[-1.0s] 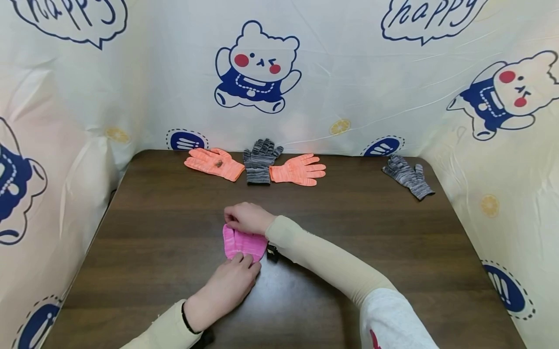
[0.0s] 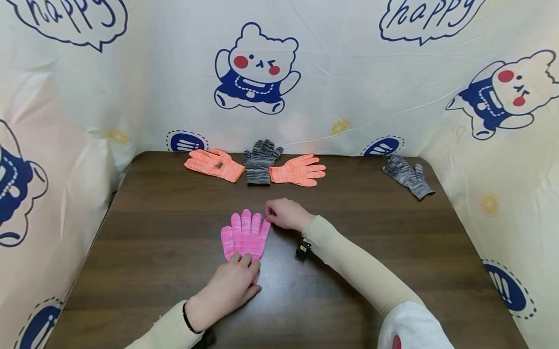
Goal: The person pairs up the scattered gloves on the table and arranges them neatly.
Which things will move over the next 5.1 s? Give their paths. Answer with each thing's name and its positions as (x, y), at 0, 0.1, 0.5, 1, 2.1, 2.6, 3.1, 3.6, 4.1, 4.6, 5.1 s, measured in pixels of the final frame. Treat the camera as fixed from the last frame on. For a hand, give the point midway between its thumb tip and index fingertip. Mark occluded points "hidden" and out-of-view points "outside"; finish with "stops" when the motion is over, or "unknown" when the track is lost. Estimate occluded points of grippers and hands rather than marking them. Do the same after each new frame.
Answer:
orange glove with a hole: (215, 164) (215, 164) (215, 164) (215, 164) (215, 164) (215, 164) (214, 178) (223, 188) (245, 198) (271, 212) (289, 218)
plain orange knit glove: (299, 171) (299, 171) (299, 171) (299, 171) (299, 171) (299, 171) (299, 171) (299, 171) (308, 171) (317, 172) (318, 171)
dark gray striped glove: (260, 163) (260, 163) (260, 163) (260, 163) (260, 163) (260, 163) (260, 163) (260, 163) (264, 166) (269, 169) (269, 171)
left hand: (247, 283) (248, 281) (246, 276) (244, 268) (241, 260) (242, 259) (243, 260) stops
right hand: (259, 219) (259, 218) (250, 218) (260, 216) (255, 196) (224, 184) (226, 195) (234, 206) (261, 212) (279, 226) (291, 237)

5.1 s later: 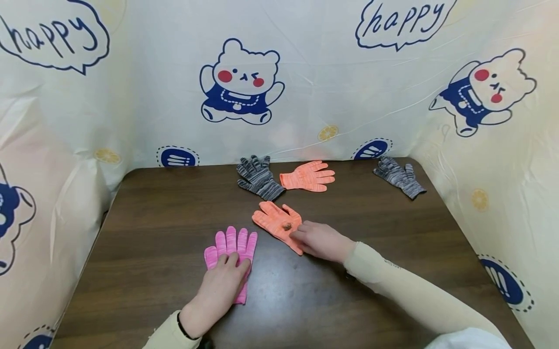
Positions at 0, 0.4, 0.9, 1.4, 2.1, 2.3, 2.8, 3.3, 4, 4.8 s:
orange glove with a hole: (281, 225) (292, 231) (300, 246) (300, 250) (298, 251) (299, 252) (298, 252) (297, 252) (294, 254) (292, 256)
left hand: (239, 272) (239, 272) (239, 272) (239, 273) (239, 272) (239, 272) (239, 272) (239, 272) (239, 272) (251, 273)
right hand: (286, 245) (293, 255) (298, 271) (286, 263) (281, 262) (280, 261) (278, 261) (278, 261) (273, 265) (295, 242)

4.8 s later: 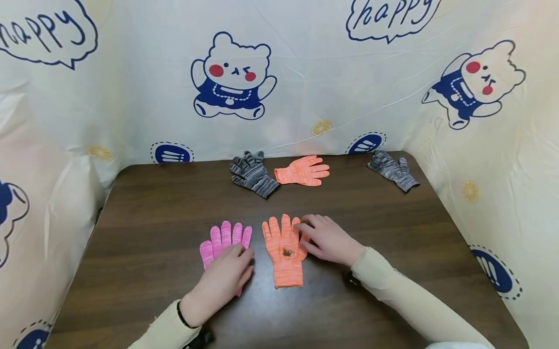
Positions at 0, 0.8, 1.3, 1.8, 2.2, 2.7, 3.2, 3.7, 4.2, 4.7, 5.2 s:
plain orange knit glove: (302, 172) (302, 172) (302, 172) (302, 172) (303, 170) (311, 174) (312, 180) (321, 191) (326, 200) (330, 208) (332, 219)
left hand: (245, 267) (284, 285) stops
right hand: (290, 236) (298, 228) (295, 212) (280, 195) (272, 189) (285, 191) (299, 202) (310, 214) (315, 224) (319, 231) (320, 244)

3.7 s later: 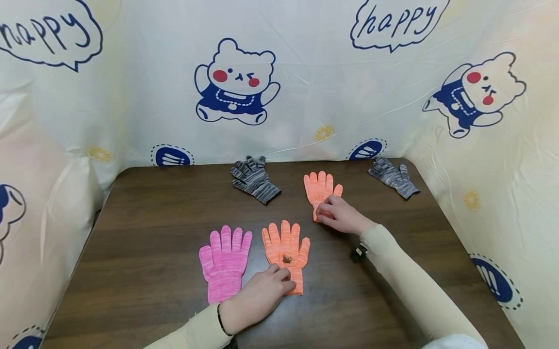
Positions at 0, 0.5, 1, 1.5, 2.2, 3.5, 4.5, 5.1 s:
plain orange knit glove: (322, 196) (327, 206) (331, 214) (333, 225) (331, 238) (330, 244) stops
left hand: (284, 292) (284, 291) (284, 291) (284, 291) (285, 292) (285, 293) (297, 291) (316, 284)
right hand: (310, 219) (316, 229) (319, 237) (321, 250) (320, 265) (317, 271) (324, 254) (323, 225)

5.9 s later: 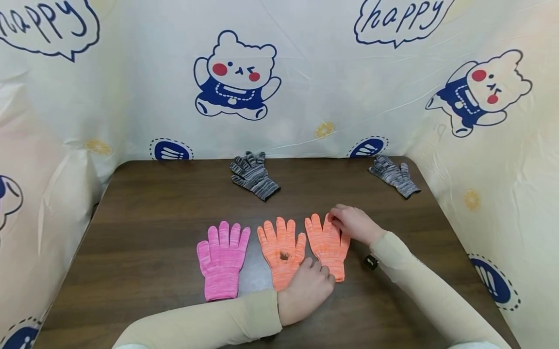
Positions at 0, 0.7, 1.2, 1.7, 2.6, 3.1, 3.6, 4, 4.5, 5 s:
plain orange knit glove: (328, 246) (329, 241) (316, 244) (308, 246) (295, 251) (288, 254) (283, 254) stops
left hand: (317, 284) (315, 280) (302, 284) (297, 286) (285, 293) (280, 297) (276, 297) (277, 297) stops
right hand: (322, 223) (328, 216) (315, 216) (306, 218) (290, 222) (281, 225) (275, 225) (278, 222) (279, 223) (289, 228)

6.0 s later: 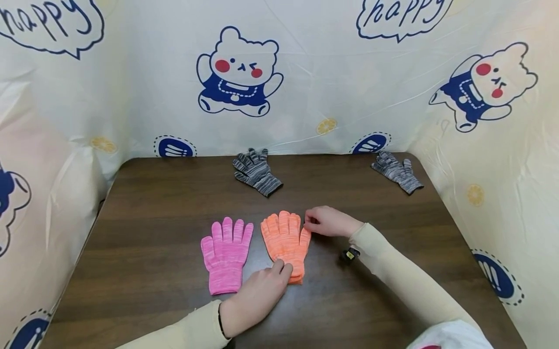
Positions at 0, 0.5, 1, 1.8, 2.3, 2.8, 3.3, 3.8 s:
left hand: (278, 277) (275, 280) (276, 284) (291, 286) (290, 286) (290, 290) (292, 294) (292, 296)
right hand: (299, 229) (301, 231) (298, 232) (298, 232) (288, 218) (290, 217) (281, 214) (283, 212)

